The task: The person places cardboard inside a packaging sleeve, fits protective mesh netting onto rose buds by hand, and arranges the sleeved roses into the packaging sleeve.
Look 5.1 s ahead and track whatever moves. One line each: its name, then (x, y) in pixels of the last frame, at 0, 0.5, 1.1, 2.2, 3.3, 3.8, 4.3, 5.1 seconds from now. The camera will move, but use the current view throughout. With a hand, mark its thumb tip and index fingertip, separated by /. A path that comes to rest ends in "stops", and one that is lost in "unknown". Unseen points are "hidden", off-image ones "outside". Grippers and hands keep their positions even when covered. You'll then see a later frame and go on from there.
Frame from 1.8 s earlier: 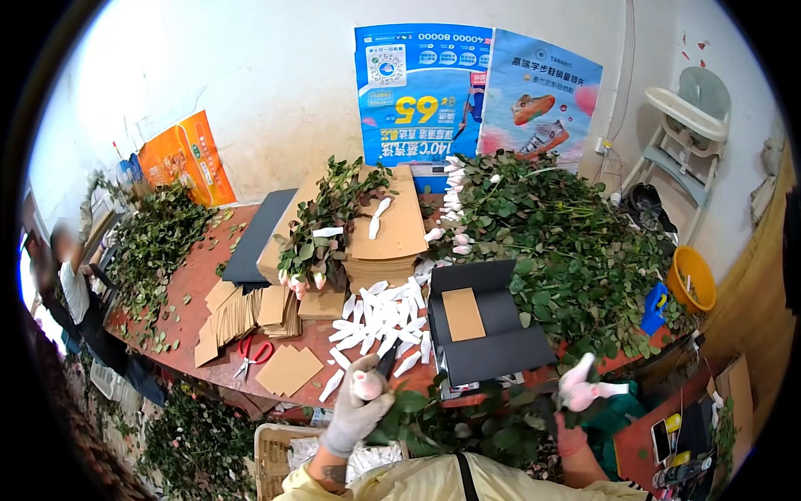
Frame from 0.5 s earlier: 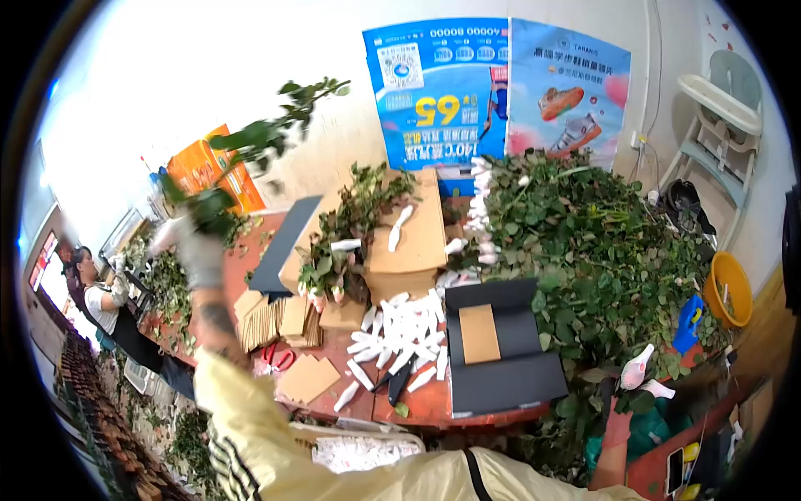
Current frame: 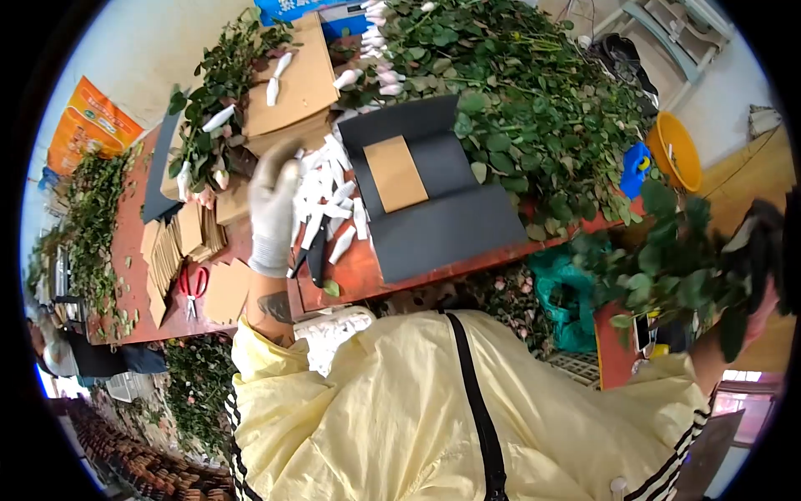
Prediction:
long-stemmed pink rose 1: (557, 175) (485, 87) (408, 162) (406, 186) (401, 199) (400, 200) stops
long-stemmed pink rose 2: (568, 193) (437, 104) (373, 172) (372, 162) (380, 175) (383, 167) stops
long-stemmed rose with netted bud: hidden (448, 67) (384, 156) (399, 152) (391, 160) (399, 168) (383, 165) (387, 152)
black packaging sleeve: (423, 188) (422, 166) (407, 168) stops
white mesh bud net 1: (557, 171) (476, 91) (403, 164) (400, 191) (398, 200) (397, 202) (398, 201) (392, 208)
white mesh bud net 2: (571, 195) (430, 106) (367, 174) (369, 163) (377, 175) (380, 169) (385, 164) (385, 164)
left hand: (296, 169)/(294, 145) (418, 229)/(407, 207) (418, 227)/(405, 208) (372, 188)/(370, 177) (392, 207)/(383, 183) (391, 207)/(385, 177) (391, 206)/(389, 179) (387, 180)/(389, 165)
right hand: (666, 237)/(668, 208) (518, 80)/(500, 65) (437, 169)/(419, 145) (439, 177)/(419, 157) (412, 164)/(404, 148) (422, 176)/(410, 159) (409, 173)/(391, 156) (417, 203)/(418, 188)

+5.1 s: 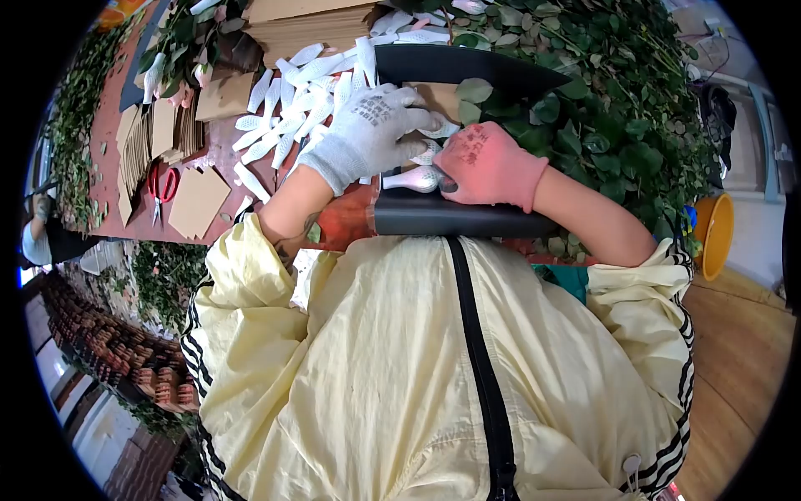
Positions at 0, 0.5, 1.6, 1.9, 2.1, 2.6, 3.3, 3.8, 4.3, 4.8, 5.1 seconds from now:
long-stemmed pink rose 2: (425, 153) (425, 153) (425, 153) (425, 153) (425, 153) (425, 153) (425, 153) (437, 153) (442, 150) stops
long-stemmed rose with netted bud: (439, 127) (451, 110) stops
white mesh bud net 1: (414, 180) (419, 172) (340, 148) hidden hidden hidden hidden hidden hidden hidden hidden
white mesh bud net 2: (424, 153) (424, 153) (424, 153) (424, 153) (424, 153) (424, 153) (424, 153) (432, 154) (426, 152) (367, 131) hidden
left hand: (422, 147)/(432, 125) (405, 182)/(415, 152) (330, 158)/(327, 151) (391, 163)/(399, 143) (428, 184)/(425, 175) (401, 144)/(403, 130) (385, 147)/(379, 130) (413, 163)/(396, 153) (376, 158)/(371, 158) (337, 147)/(337, 130) (416, 168)/(426, 150)
right hand: (448, 190)/(458, 168) (449, 183)/(460, 159) (462, 180)/(465, 165) (470, 176)/(473, 173) (470, 183)/(473, 164) (470, 166)/(463, 151) (468, 167)/(456, 145) (470, 174)/(460, 147) (467, 170)/(454, 143) (468, 159)/(465, 151) (464, 168)/(460, 156)

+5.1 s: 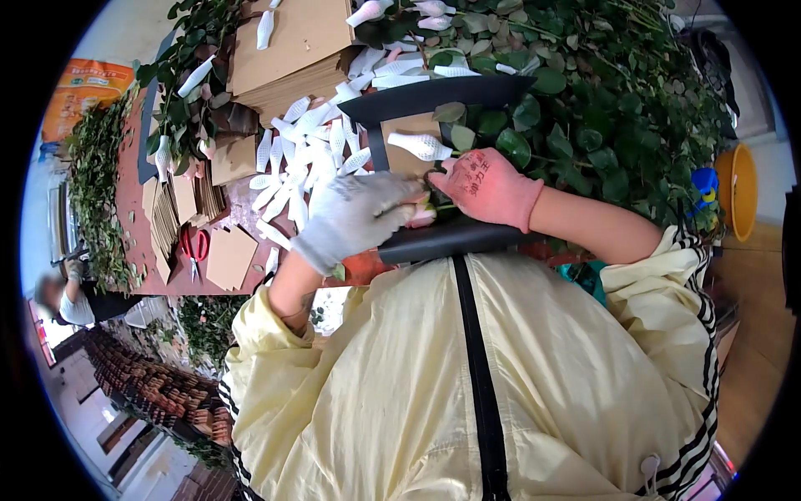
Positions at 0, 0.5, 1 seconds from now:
long-stemmed pink rose 2: (416, 192) (391, 211) (428, 207)
long-stemmed rose with netted bud: (427, 148) (412, 158) (416, 170)
left hand: (402, 208)/(410, 188) (418, 219)/(413, 211) (414, 222)/(419, 204)
right hand: (454, 193)/(449, 181) (457, 171)/(446, 145) (451, 171)/(438, 157)

